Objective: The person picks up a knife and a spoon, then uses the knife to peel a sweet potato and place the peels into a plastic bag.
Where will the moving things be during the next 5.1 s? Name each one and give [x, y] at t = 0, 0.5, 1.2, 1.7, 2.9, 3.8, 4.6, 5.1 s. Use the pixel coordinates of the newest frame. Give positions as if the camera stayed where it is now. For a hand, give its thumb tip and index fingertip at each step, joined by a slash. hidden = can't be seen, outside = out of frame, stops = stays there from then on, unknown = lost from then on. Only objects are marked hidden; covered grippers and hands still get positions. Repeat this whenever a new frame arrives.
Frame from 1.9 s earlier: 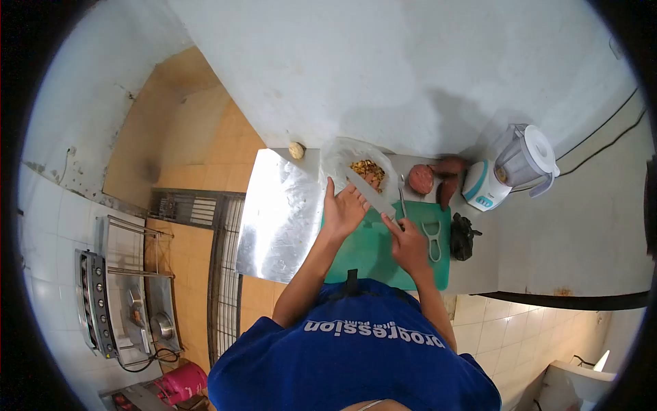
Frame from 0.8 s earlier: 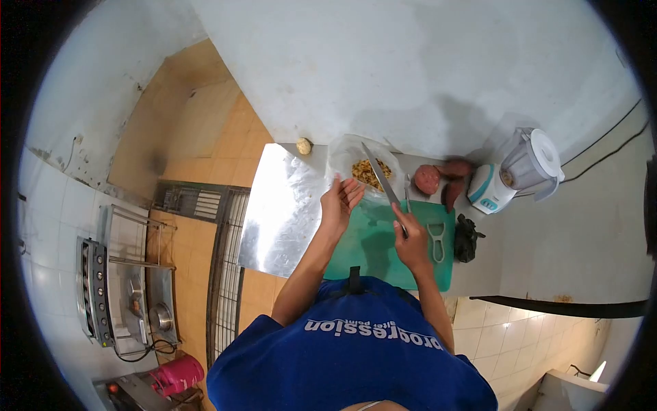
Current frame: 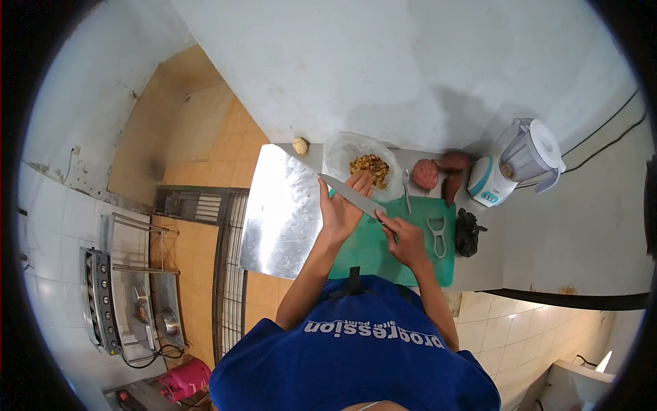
large kitchen knife: [362, 202] [356, 208] [377, 199] [382, 190] [397, 200] [381, 220] [400, 241] [376, 242]
left hand: [319, 175]/[360, 171] [319, 176]/[361, 170] [305, 183]/[342, 165] [317, 187]/[356, 179] [365, 181]/[365, 175] [348, 156]/[349, 157] [329, 168]/[332, 182] [351, 223]/[347, 216]
right hand: [386, 227]/[377, 210] [384, 229]/[376, 213] [391, 226]/[385, 208] [392, 221]/[388, 202] [401, 220]/[399, 202] [400, 237]/[385, 226] [410, 258]/[405, 244] [386, 265]/[388, 242]

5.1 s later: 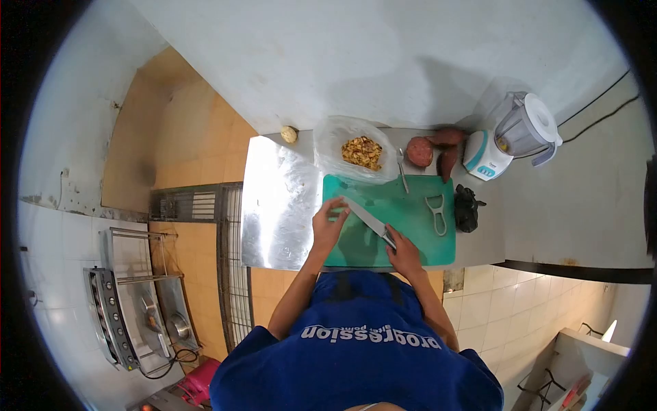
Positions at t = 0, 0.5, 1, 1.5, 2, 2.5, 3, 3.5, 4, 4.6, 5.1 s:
metal spoon: [402, 172] [402, 172] [399, 161] [399, 163] [395, 173] [381, 139] [406, 165] [394, 174] [365, 138] [414, 169] [395, 167]
clear plastic bag of peels: [355, 150] [351, 142] [333, 147] stops
left hand: [349, 208]/[345, 202] [318, 149]/[294, 137] [335, 187]/[322, 176] [383, 193]/[367, 170] [397, 193]/[382, 164] [384, 170]/[375, 134] [367, 176]/[363, 178] [393, 192]/[372, 161] [363, 152]/[340, 121] [382, 188]/[375, 173] [374, 188]/[368, 175]
right hand: [388, 247]/[388, 224] [392, 226]/[393, 211] [395, 173]/[395, 159] [403, 168]/[403, 163] [399, 180]/[400, 177] [386, 150]/[384, 143] [409, 171]/[409, 164] [394, 176]/[395, 171] [374, 144]/[373, 136] [421, 169]/[420, 165] [402, 158]/[400, 156]

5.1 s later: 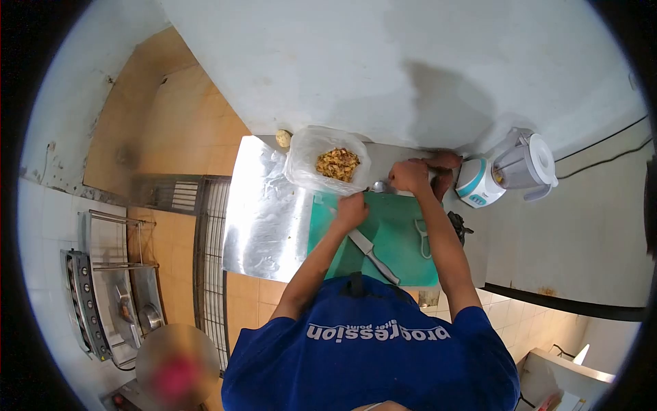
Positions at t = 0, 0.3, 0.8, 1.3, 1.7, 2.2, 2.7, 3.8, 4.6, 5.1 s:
metal spoon: [389, 187] [388, 186] [370, 161] [387, 195] [382, 187] [384, 184] [386, 188] [384, 187] [390, 182] [357, 163]
left hand: [365, 205]/[360, 190] [365, 204]/[361, 182] [349, 181]/[347, 162] [361, 196]/[360, 188] [354, 200]/[351, 191] [377, 203]/[363, 183] [382, 203]/[367, 177] [366, 207]/[359, 184] [381, 203]/[376, 176] [330, 168]/[323, 157]
right hand: [397, 179]/[396, 176] [396, 182]/[393, 178] [379, 170]/[378, 163] [396, 198]/[393, 192] [391, 188]/[387, 184] [392, 184]/[390, 180] [390, 189]/[387, 185] [389, 191]/[387, 185] [396, 187]/[390, 182] [370, 173]/[364, 163]

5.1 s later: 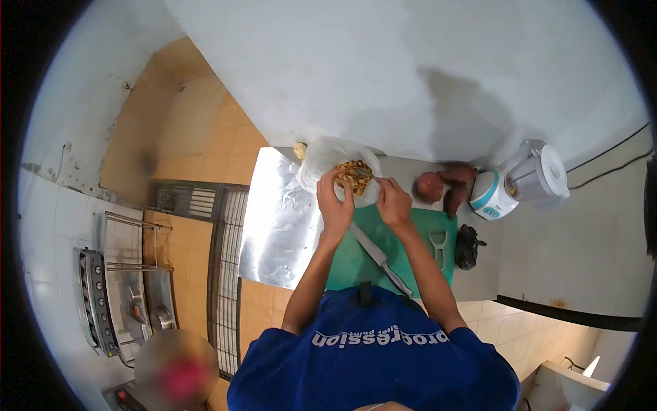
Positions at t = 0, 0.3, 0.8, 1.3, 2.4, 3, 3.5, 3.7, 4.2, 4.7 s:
metal spoon: [373, 177] [382, 182] [397, 191] [394, 197] [386, 183] [414, 232] [419, 225] stops
left hand: [346, 182]/[340, 170] [357, 194]/[361, 174] [375, 218]/[374, 202] [370, 225]/[369, 206] [343, 182]/[337, 169] [383, 228]/[382, 231] [370, 226]/[376, 219] [379, 227]/[383, 218] [423, 233]/[428, 197] [369, 239]/[376, 228]
right hand: [385, 186]/[379, 177] [390, 191]/[386, 184] [406, 191]/[403, 188] [400, 194]/[396, 191] [395, 197]/[390, 183] [416, 240]/[415, 233] [415, 241]/[423, 231] [395, 246]/[404, 230] [426, 202]/[401, 176] [399, 233]/[404, 217]

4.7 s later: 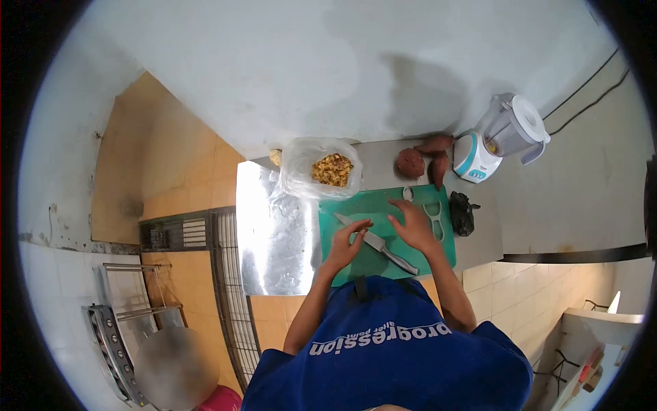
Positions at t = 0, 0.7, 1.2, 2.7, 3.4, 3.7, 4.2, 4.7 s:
large kitchen knife: [376, 242] [376, 242] [376, 242] [379, 242] [406, 238] [386, 215] [365, 239] [373, 241]
large tapered sweet potato: [436, 144] [436, 144] [434, 144] [344, 222] [342, 224] [355, 225] [363, 225] [363, 228]
left hand: [362, 227]/[367, 215] [382, 220]/[385, 214] [389, 229]/[389, 223] [338, 212]/[346, 203] [324, 210]/[344, 207] [338, 216]/[357, 204] [372, 247]/[357, 208] [376, 245]/[359, 213]
right hand: [390, 214]/[391, 198] [437, 156]/[445, 144] [435, 149]/[430, 135] [385, 259]/[395, 247] [415, 248]/[420, 259] [400, 230]/[400, 238] [380, 249]/[390, 244] [386, 250]/[393, 246]

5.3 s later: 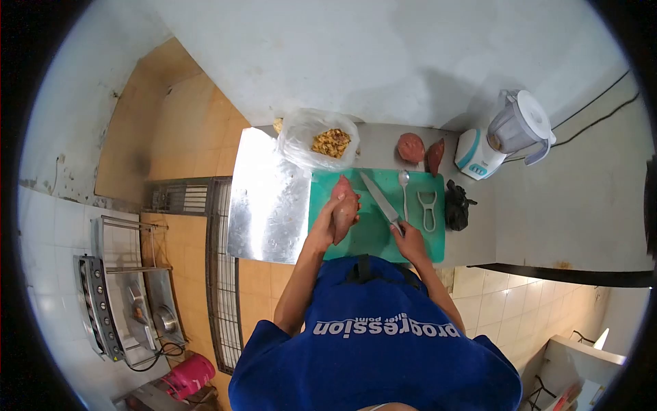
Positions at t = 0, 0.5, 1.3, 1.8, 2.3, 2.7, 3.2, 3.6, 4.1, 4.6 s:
large kitchen knife: [389, 211] [386, 209] [391, 193] stops
clear plastic bag of peels: [318, 140] [318, 140] [318, 140] [319, 140] [325, 143] [333, 153] [339, 177] stops
large tapered sweet potato: [343, 209] [340, 209] [338, 210] [320, 193] [325, 190] [333, 219] [334, 243] [335, 243] [335, 241] [323, 219]
white Y-shaped peeler: [428, 209] [428, 209] [429, 201] [364, 157] [367, 157] [355, 165] [372, 201] [365, 208] [366, 204] [378, 199]
left hand: [342, 192]/[350, 187] [333, 187]/[344, 183] [329, 190]/[342, 188] [315, 166]/[314, 155] [322, 166]/[324, 158] [334, 203]/[344, 187] [337, 227]/[346, 212] [340, 229]/[349, 214] [340, 227]/[349, 212] [329, 225]/[336, 193]
right hand: [393, 223]/[398, 224] [394, 228]/[400, 221] [424, 209]/[436, 194] [372, 168]/[372, 152] [370, 160]/[374, 147] [356, 166]/[354, 145] [375, 204]/[373, 185] [374, 213]/[367, 192] [379, 209]/[373, 186] [381, 204]/[379, 183]

